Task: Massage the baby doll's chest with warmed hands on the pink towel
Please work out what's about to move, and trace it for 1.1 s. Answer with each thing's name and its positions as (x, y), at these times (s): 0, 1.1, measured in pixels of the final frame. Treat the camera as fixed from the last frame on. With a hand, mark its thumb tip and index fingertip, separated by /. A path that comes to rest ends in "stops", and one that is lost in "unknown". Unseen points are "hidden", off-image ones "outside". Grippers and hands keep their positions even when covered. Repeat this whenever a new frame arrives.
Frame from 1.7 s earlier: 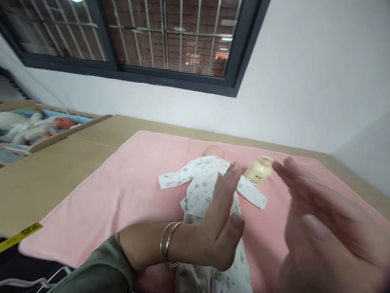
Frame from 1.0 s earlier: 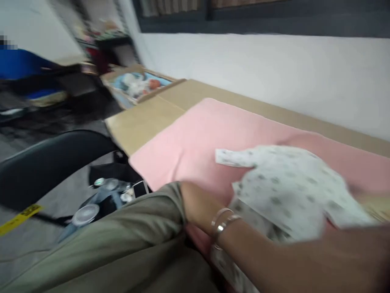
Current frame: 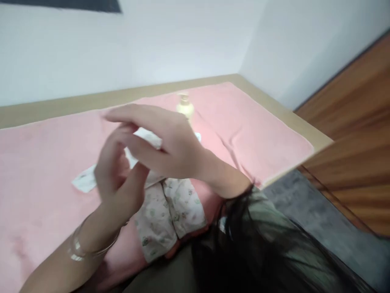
right hand: (126, 129)/(104, 116) (137, 143)/(132, 130)

